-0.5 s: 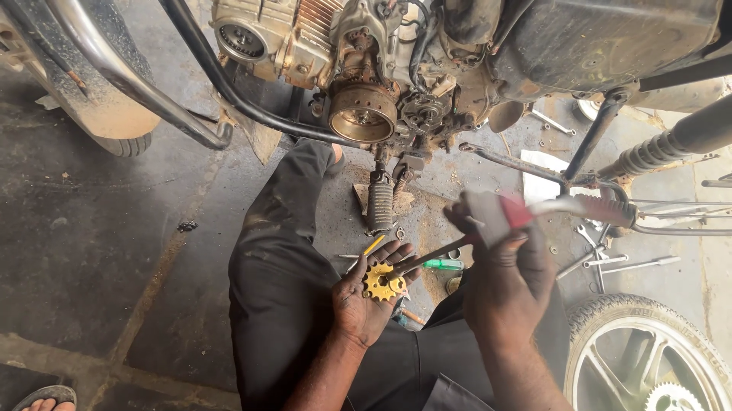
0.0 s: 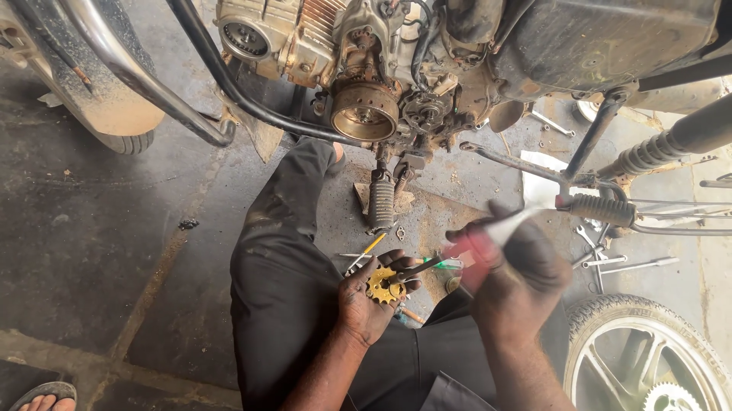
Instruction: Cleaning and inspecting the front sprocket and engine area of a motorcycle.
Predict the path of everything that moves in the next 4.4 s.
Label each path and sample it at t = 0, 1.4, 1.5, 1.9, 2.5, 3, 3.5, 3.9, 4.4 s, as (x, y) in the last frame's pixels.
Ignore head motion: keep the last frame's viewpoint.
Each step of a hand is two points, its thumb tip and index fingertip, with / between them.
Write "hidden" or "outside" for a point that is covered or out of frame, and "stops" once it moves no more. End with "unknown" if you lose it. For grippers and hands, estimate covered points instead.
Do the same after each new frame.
small gold front sprocket: (385, 284) (386, 287) (385, 286) (382, 287) (335, 280) (358, 275) (367, 276) (384, 272) (375, 280)
red T-handle socket wrench: (460, 248) (462, 215) (468, 214) (525, 204) (441, 251) (423, 221) stops
left hand: (370, 255)/(400, 251) (375, 258)/(398, 257) (375, 259)/(398, 259) (382, 271)/(392, 260) (335, 267)/(334, 249) (332, 262)/(360, 237) (343, 258)/(373, 235) (338, 250)/(390, 230) (353, 273)/(381, 265)
right hand: (488, 235)/(493, 210) (456, 221)/(450, 197) (477, 213)/(464, 190) (546, 202)/(531, 190) (456, 239)/(452, 239) (396, 253)/(397, 248) (381, 271)/(380, 264) (379, 291)/(389, 252) (377, 300)/(390, 253)

